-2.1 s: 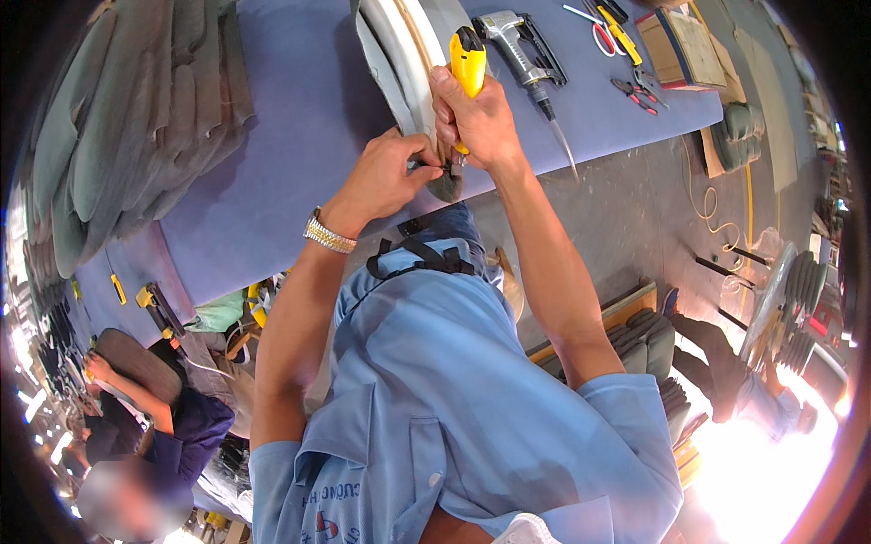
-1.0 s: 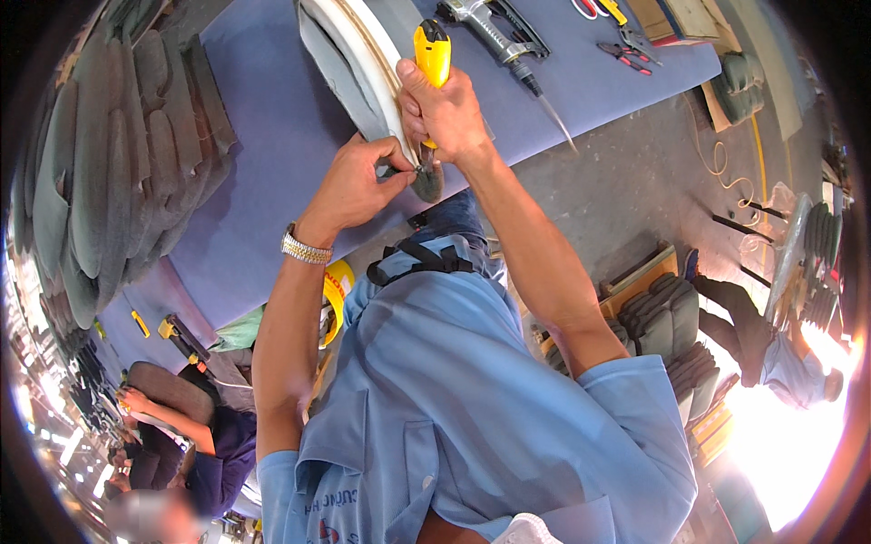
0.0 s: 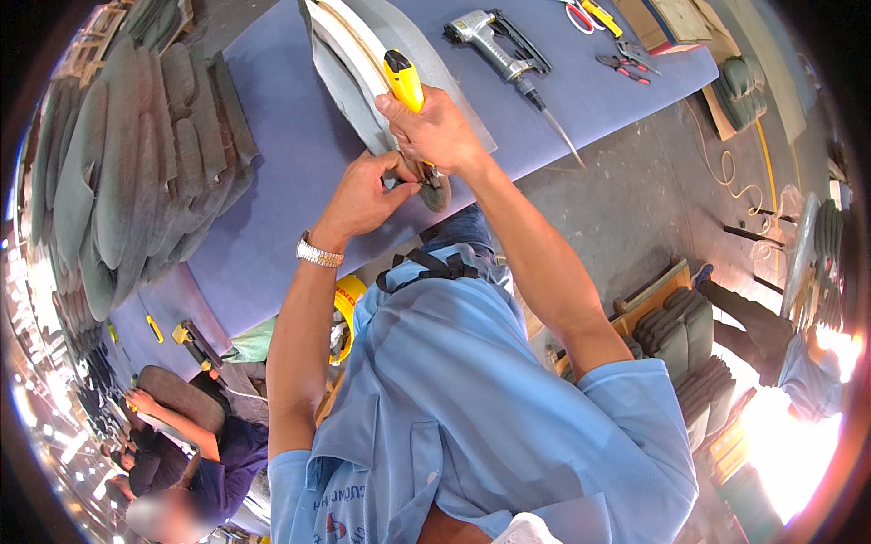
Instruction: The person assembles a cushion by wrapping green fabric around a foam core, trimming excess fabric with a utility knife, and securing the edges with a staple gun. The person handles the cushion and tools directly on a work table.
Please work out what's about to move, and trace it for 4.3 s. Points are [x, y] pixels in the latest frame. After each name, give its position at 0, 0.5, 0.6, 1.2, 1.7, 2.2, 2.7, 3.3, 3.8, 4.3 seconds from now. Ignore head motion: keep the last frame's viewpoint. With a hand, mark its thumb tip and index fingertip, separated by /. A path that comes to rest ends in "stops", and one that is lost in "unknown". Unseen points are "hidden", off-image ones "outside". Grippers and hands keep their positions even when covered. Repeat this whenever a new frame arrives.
green fabric-covered foam cushion: [381, 84] [378, 85] [376, 89] [378, 87] [382, 75] [382, 63] [322, 155] [313, 107] [312, 114] [288, 171]
yellow utility knife: [408, 98] [418, 102] [419, 103] [439, 92] [442, 82] [439, 77] outside [198, 80] [198, 67] [273, 68]
left hand: [416, 189]/[408, 181] [414, 189]/[407, 182] [413, 189]/[406, 182] [410, 192]/[403, 178] [436, 194]/[426, 181] [455, 172]/[396, 159] [234, 236]/[181, 179] [219, 162]/[176, 101] [230, 170]/[191, 112] [163, 211]/[195, 160]
right hand: [377, 102]/[384, 116] [388, 100]/[393, 115] [392, 97]/[395, 112] [406, 73]/[414, 100] [417, 74]/[427, 103] [446, 49]/[420, 71] [381, 24]/[357, 9] [249, 101]/[213, 95] [235, 117]/[226, 113] [308, 132]/[285, 114]

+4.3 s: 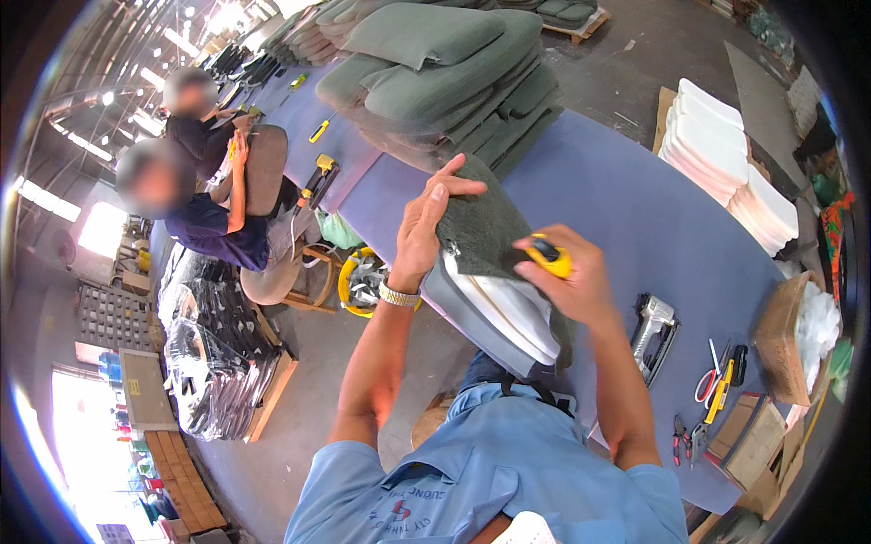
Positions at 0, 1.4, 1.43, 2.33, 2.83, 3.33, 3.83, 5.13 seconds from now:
green fabric-covered foam cushion: [493, 265] [494, 295] [494, 294] [502, 264] [511, 290] [531, 286] [529, 297] [517, 321]
yellow utility knife: [547, 256] [683, 373] [683, 373] [683, 373] [683, 373] [683, 373] [683, 373] [627, 412]
left hand: [439, 184]/[479, 185] [358, 256]/[398, 248] [359, 254]/[399, 247] [395, 240]/[422, 262] [437, 273]/[441, 270] [460, 282]/[462, 264] [453, 333]/[465, 319] [496, 365]/[477, 313]
right hand: [522, 267]/[529, 243] [629, 279]/[601, 281] [629, 276]/[601, 280] [658, 268]/[653, 251] [637, 329]/[645, 314] [642, 308]/[653, 294] [619, 308]/[632, 298] [639, 418]/[650, 398]

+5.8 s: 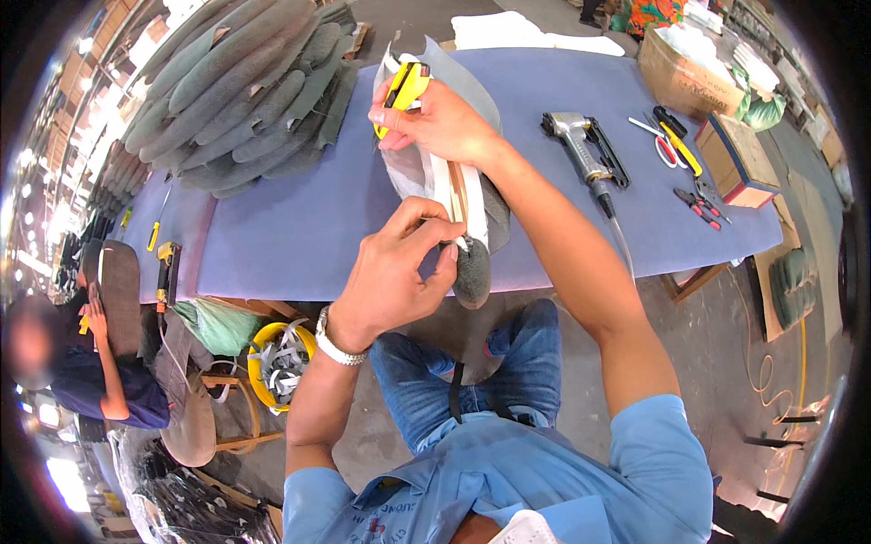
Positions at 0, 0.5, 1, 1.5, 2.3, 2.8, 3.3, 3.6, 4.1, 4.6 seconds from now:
green fabric-covered foam cushion: [446, 177] [459, 180] [453, 164] [450, 158] [448, 167] [443, 168] [448, 167] [454, 168] [459, 163] [444, 163]
yellow utility knife: [400, 98] [428, 93] [570, 107] [509, 137] [519, 161] [506, 168] [511, 170] [514, 170] [522, 164] [492, 159]
left hand: [444, 249]/[459, 228] [459, 272]/[455, 259] [465, 261]/[465, 248] [458, 264]/[460, 257] [459, 280]/[457, 272] [460, 279]/[458, 272] [465, 279]/[464, 274] [471, 282]/[469, 275] [463, 278]/[456, 276] [444, 307]/[445, 264]
right hand: [369, 112]/[379, 107] [394, 114]/[395, 99] [520, 95]/[523, 69] [458, 134]/[471, 126] [474, 143]/[481, 150] [466, 152]/[473, 156] [475, 151]/[478, 165] [482, 153]/[480, 166] [487, 143]/[483, 156] [455, 150]/[471, 145]

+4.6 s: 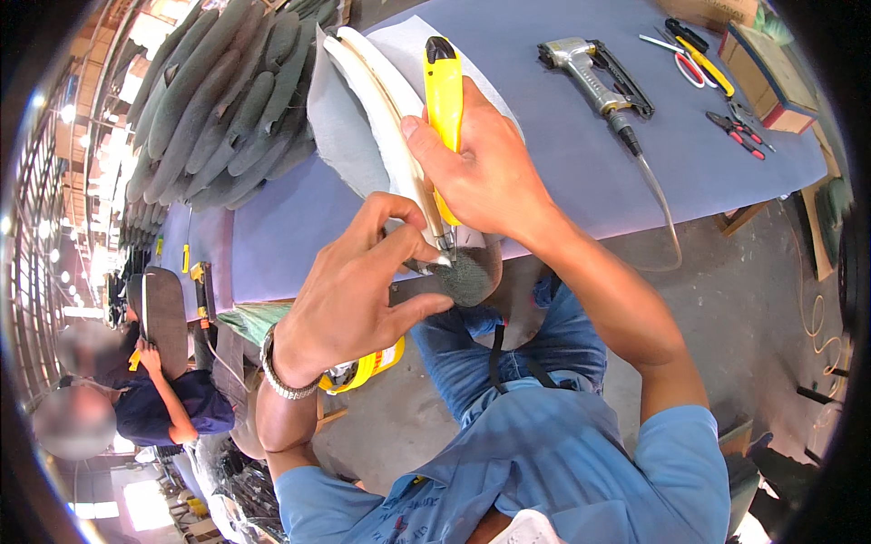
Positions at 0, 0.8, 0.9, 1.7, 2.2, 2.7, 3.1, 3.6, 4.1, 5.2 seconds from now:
green fabric-covered foam cushion: [401, 143] [413, 151] [414, 149] [407, 150] [406, 148] [409, 150] [414, 146] [399, 135] [374, 131] [359, 222]
yellow utility knife: [444, 129] [470, 132] [474, 130] [455, 140] [456, 143] [456, 147] [468, 133] [653, 73] [685, 101] [685, 101]
left hand: [437, 302]/[427, 256] [475, 311]/[439, 294] [476, 312]/[438, 301] [479, 313]/[444, 301] [481, 313]/[446, 300] [482, 314]/[446, 301] [485, 303]/[446, 291] [488, 269]/[366, 211] [435, 240]/[341, 196] [318, 282]/[297, 243]
right hand: [407, 126]/[437, 109] [422, 132]/[451, 115] [423, 134]/[452, 116] [412, 138]/[428, 135] [420, 136]/[428, 138] [427, 138]/[438, 140] [436, 114]/[444, 120] [632, 81]/[657, 79] [622, 81]/[628, 62] [303, 269]/[263, 258]

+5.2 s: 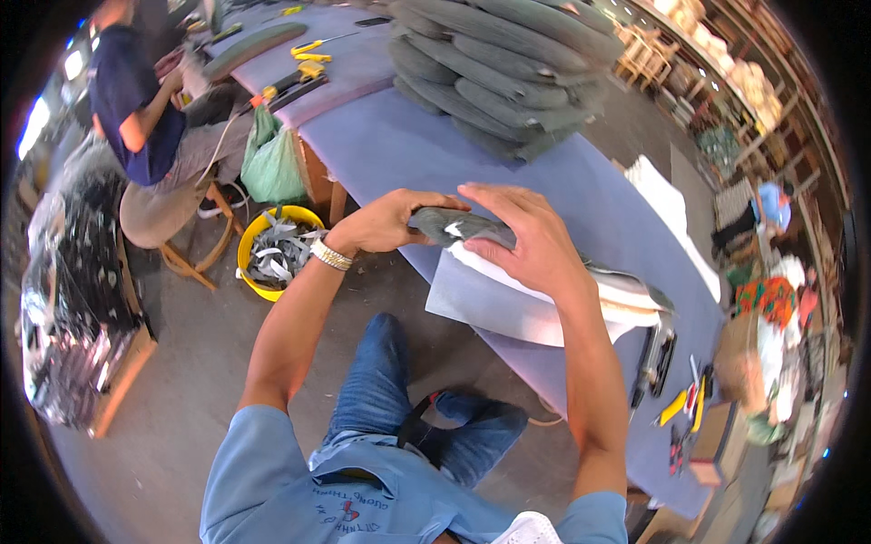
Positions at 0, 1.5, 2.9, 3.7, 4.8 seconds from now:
green fabric-covered foam cushion: [544, 279] [523, 273] [524, 278] [527, 278] [521, 273]
left hand: [435, 245]/[467, 208] [422, 223]/[433, 204] [395, 240]/[399, 214] [419, 223]/[422, 228] [404, 259]/[406, 243]
right hand: [477, 242]/[473, 195] [454, 221]/[449, 205] [425, 228]/[429, 223] [434, 237]/[439, 226] [423, 255]/[430, 243]

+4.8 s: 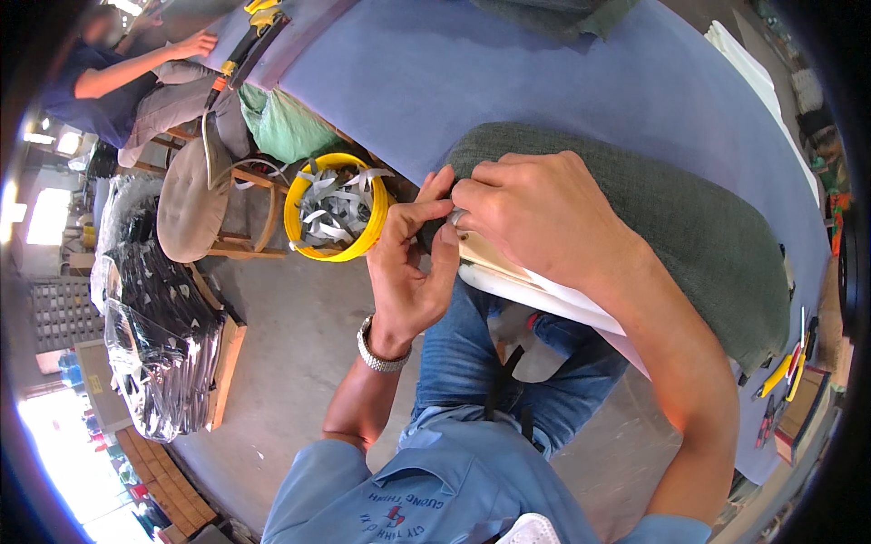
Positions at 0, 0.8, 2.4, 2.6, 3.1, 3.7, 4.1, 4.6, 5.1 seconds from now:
green fabric-covered foam cushion: [626, 238] [615, 226] [750, 366] [766, 350] [726, 226] [701, 252] [697, 285] [694, 298] [677, 314]
left hand: [446, 234]/[443, 210] [456, 245]/[425, 178] [622, 341]/[662, 279] [660, 345]/[688, 264] [574, 253]/[561, 173] [572, 322]/[570, 252] [573, 346]/[564, 294] [561, 346]/[574, 323] [576, 374]/[566, 347]
right hand: [470, 228]/[479, 205] [482, 230]/[489, 217] [722, 320]/[717, 286] [751, 282]/[727, 255] [613, 197]/[622, 186] [588, 347]/[600, 319] [581, 359]/[594, 354] [574, 359]/[584, 366] [587, 393]/[602, 403]

